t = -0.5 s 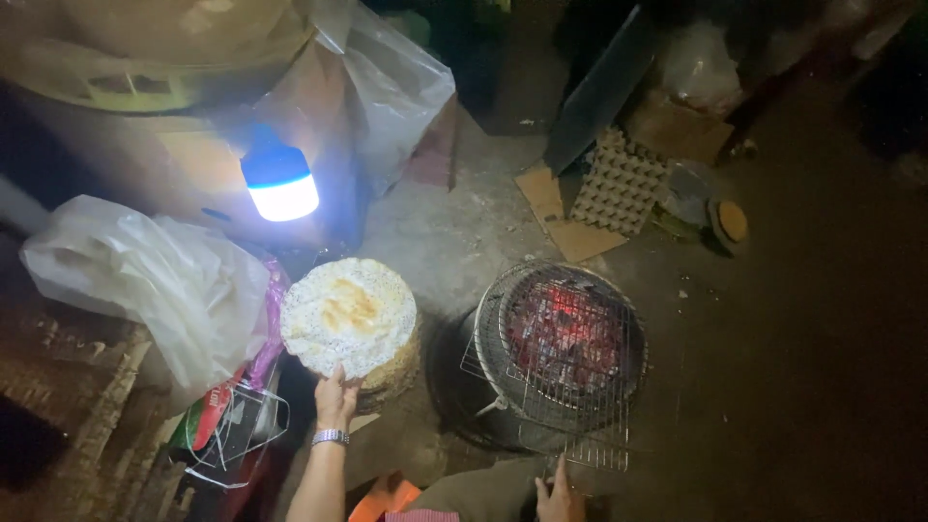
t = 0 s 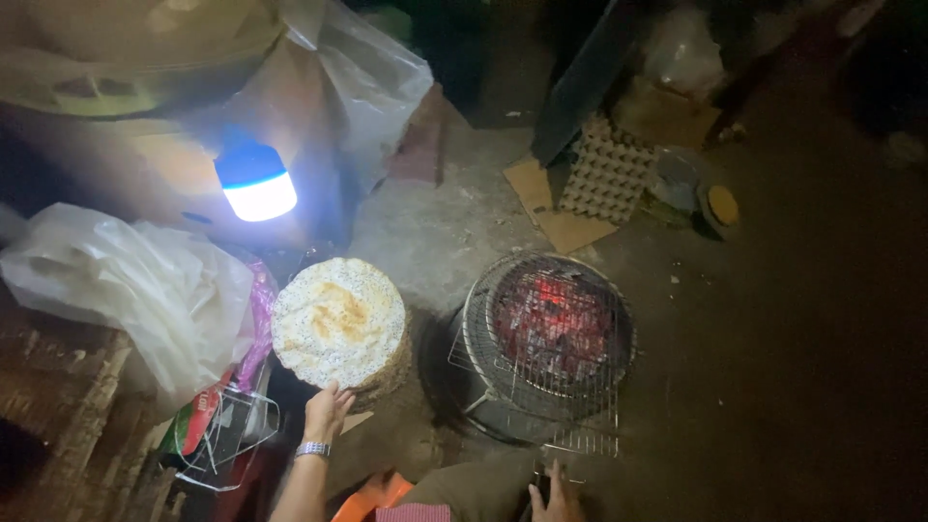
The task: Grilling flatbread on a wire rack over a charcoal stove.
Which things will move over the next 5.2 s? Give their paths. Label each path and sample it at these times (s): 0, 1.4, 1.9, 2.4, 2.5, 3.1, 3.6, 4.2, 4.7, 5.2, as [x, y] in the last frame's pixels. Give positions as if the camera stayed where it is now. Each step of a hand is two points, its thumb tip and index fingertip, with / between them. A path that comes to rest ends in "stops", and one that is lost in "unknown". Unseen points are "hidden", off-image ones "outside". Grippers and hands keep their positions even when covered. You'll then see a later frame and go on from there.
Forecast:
raw translucent sesame flatbread: hidden hidden hidden hidden hidden hidden hidden [329, 355] [487, 347] [431, 322]
wire rack with dark handle: [571, 365] hidden hidden hidden hidden hidden hidden [582, 345] [582, 345] [584, 336]
left hand: [334, 382]/[338, 386] outside outside outside outside unknown

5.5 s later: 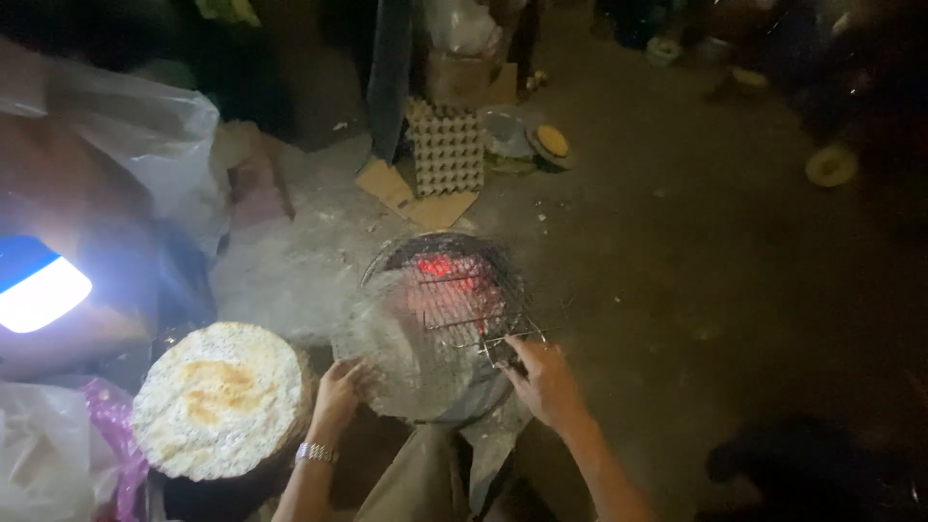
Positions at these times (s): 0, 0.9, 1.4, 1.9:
raw translucent sesame flatbread: [416, 345] [424, 308] stops
wire rack with dark handle: [467, 294] [475, 310] stops
left hand: [359, 365]/[362, 359] [401, 377]/[408, 373] [418, 376]/[427, 380] [417, 369]/[428, 384]
right hand: [506, 372]/[507, 337] [504, 421]/[502, 393] [508, 426]/[503, 400] [505, 421]/[502, 403]

